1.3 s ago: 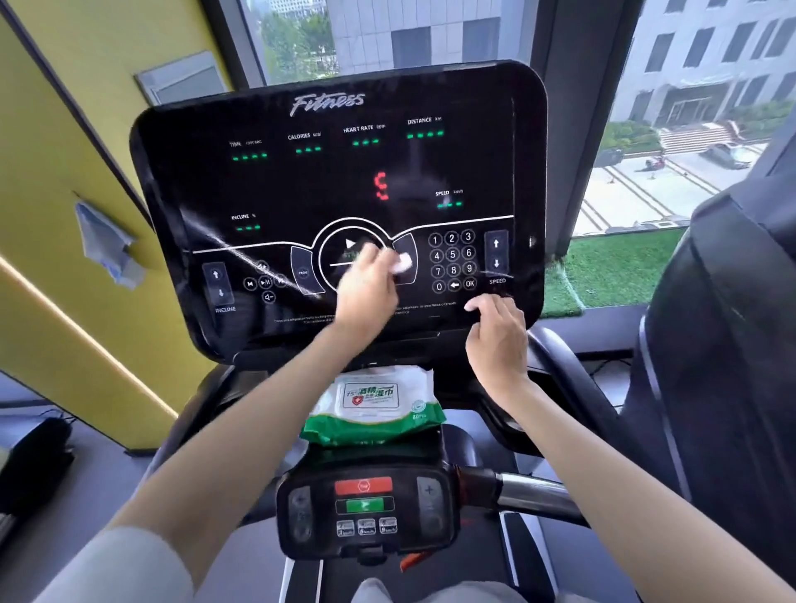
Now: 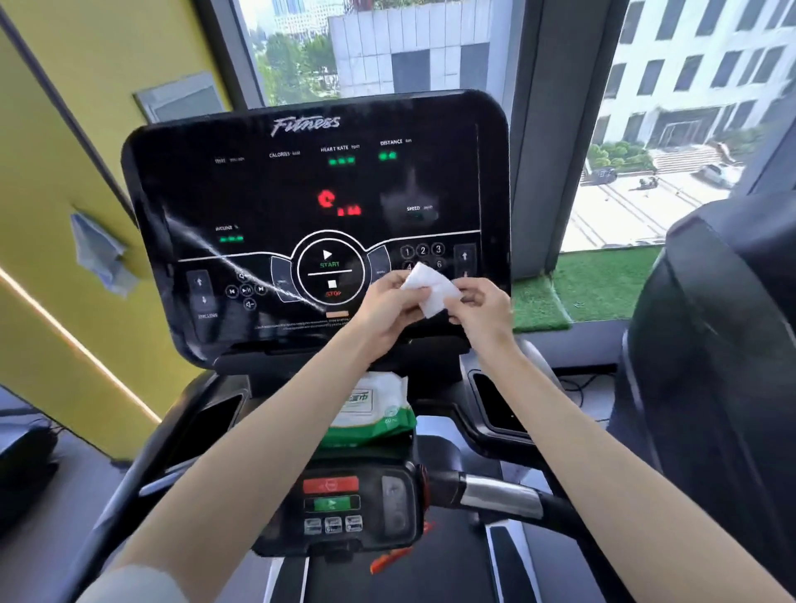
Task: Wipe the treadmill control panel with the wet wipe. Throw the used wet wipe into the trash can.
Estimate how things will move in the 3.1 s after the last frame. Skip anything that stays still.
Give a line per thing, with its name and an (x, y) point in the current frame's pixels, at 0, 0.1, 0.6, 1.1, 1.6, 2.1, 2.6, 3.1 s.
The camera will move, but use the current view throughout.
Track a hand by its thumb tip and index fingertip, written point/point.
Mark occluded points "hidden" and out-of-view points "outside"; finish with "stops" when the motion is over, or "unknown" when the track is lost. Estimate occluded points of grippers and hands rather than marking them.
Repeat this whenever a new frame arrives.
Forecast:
white wet wipe: (430, 288) (419, 302) (377, 321) (434, 318) (493, 302) (386, 331) (542, 448) hidden
left hand: (429, 295)/(426, 281) (418, 303)/(409, 275) (345, 335)/(360, 327) (405, 325)/(416, 325) (477, 293)/(486, 290) (374, 326)/(384, 310) (513, 446)/(517, 428) outside
right hand: (446, 300)/(449, 286) (432, 307)/(432, 295) (442, 346)/(431, 326) (465, 347)/(457, 317) (535, 326)/(526, 313) (413, 332)/(412, 326) (577, 484)/(582, 477) unknown

